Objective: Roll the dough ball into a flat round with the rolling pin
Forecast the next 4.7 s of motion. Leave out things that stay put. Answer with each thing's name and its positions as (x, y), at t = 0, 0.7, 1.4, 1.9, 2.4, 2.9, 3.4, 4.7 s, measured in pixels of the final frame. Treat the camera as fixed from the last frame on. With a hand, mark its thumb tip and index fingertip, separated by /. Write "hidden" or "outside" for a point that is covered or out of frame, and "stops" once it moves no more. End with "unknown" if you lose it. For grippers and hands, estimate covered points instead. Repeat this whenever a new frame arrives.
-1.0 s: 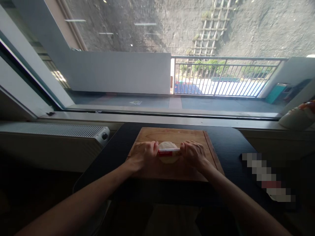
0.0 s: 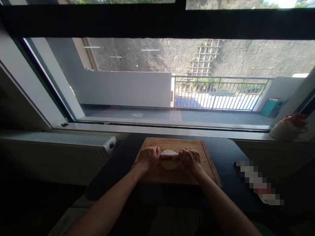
wooden rolling pin with red label: (169, 157) (167, 150) (168, 150) (170, 154) (170, 156) (170, 163) (170, 158) (169, 150)
left hand: (160, 147)/(157, 153) (158, 142)/(156, 149) (159, 141)/(157, 148) (160, 146)/(157, 152) (161, 148)/(157, 155) (159, 153)/(156, 159) (160, 149)/(157, 155) (160, 141)/(157, 148)
right hand: (183, 149)/(184, 155) (180, 144)/(181, 151) (179, 143)/(181, 150) (182, 147)/(183, 154) (182, 150)/(184, 157) (182, 153)/(185, 160) (183, 150)/(184, 157) (180, 143)/(182, 149)

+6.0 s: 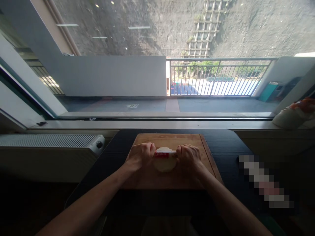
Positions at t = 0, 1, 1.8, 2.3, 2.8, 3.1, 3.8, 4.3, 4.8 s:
wooden rolling pin with red label: (165, 155) (183, 142) (182, 146) (181, 146) (182, 147) (182, 146) (169, 164) (166, 157) (165, 156)
left hand: (154, 146)/(150, 152) (155, 149)/(156, 149) (171, 152)/(166, 150) (170, 159)/(169, 155) (164, 156)/(162, 153) (161, 156)/(161, 151) (152, 145)/(151, 149) (150, 144)/(149, 148) (149, 143)/(148, 146)
right hand: (180, 148)/(181, 155) (197, 145)/(197, 152) (199, 145)/(198, 153) (198, 145)/(198, 153) (199, 146)/(198, 154) (199, 146)/(198, 154) (185, 155)/(187, 162) (182, 151)/(183, 157) (181, 150)/(182, 157)

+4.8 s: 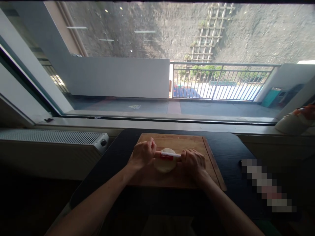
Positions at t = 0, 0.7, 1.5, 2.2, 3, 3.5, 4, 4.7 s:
wooden rolling pin with red label: (169, 157) (169, 154) (169, 148) (168, 145) (168, 155) (167, 165) (166, 167) (166, 163)
left hand: (154, 143)/(153, 146) (153, 142)/(152, 143) (155, 137)/(154, 137) (154, 136)/(153, 137) (153, 142)/(152, 143) (150, 148)/(150, 151) (148, 153)/(147, 156) (149, 149)/(148, 153)
right hand: (185, 152)/(186, 159) (184, 148)/(185, 154) (183, 143)/(184, 149) (182, 141)/(184, 147) (183, 151)/(185, 158) (183, 156)/(185, 163) (182, 161)/(184, 168) (182, 155)/(184, 161)

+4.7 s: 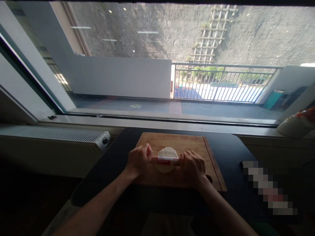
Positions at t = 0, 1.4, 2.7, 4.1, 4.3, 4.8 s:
wooden rolling pin with red label: (167, 161) (166, 149) (168, 146) (187, 148) (188, 145) (187, 144)
left hand: (150, 146)/(149, 150) (152, 139)/(151, 142) (155, 134)/(154, 135) (168, 150)/(172, 146) (175, 146)/(173, 148) (174, 158)/(172, 154)
right hand: (183, 153)/(184, 159) (182, 144)/(183, 151) (181, 140)/(183, 146) (202, 145)/(202, 152) stops

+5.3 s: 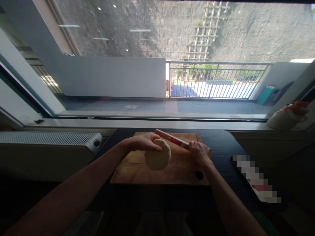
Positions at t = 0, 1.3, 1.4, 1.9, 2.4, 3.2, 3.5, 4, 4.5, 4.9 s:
wooden rolling pin with red label: (179, 142) (161, 156) (160, 158) (162, 153) (163, 148) (162, 148) (163, 152) (164, 160) (164, 156) (164, 153)
left hand: (163, 150)/(165, 147) (149, 148)/(148, 154) (149, 150)/(148, 155) (151, 145)/(149, 150) (152, 139)/(149, 146) (152, 139)/(150, 144) (153, 142)/(150, 148) (153, 148)/(151, 152) (154, 146)/(151, 150) (154, 143)/(151, 148)
right hand: (193, 141)/(193, 148) (174, 148)/(176, 156) (174, 150)/(176, 157) (175, 146)/(177, 153) (176, 142)/(178, 149) (175, 141)/(177, 148) (176, 146)/(178, 154) (178, 152)/(180, 159) (179, 149)/(180, 155) (179, 146)/(180, 153)

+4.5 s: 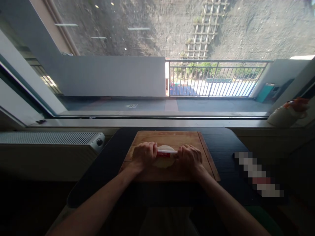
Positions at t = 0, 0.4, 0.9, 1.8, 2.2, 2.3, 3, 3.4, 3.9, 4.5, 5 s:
wooden rolling pin with red label: (167, 154) (167, 151) (168, 149) (164, 144) (165, 148) (166, 148) (165, 156) (184, 142) stops
left hand: (157, 145)/(154, 149) (157, 142)/(154, 147) (158, 139)/(155, 145) (155, 137)/(153, 142) (156, 140)/(153, 145) (156, 141)/(153, 146) (154, 149)/(151, 153) (160, 147)/(162, 146) (172, 143)/(167, 147) (170, 155)/(170, 152) (164, 151)/(163, 152)
right hand: (181, 147)/(182, 153) (181, 144)/(182, 151) (181, 142)/(183, 149) (178, 138)/(179, 144) (179, 142)/(181, 148) (179, 145)/(181, 150) (179, 150)/(180, 156) (198, 140)/(198, 147) stops

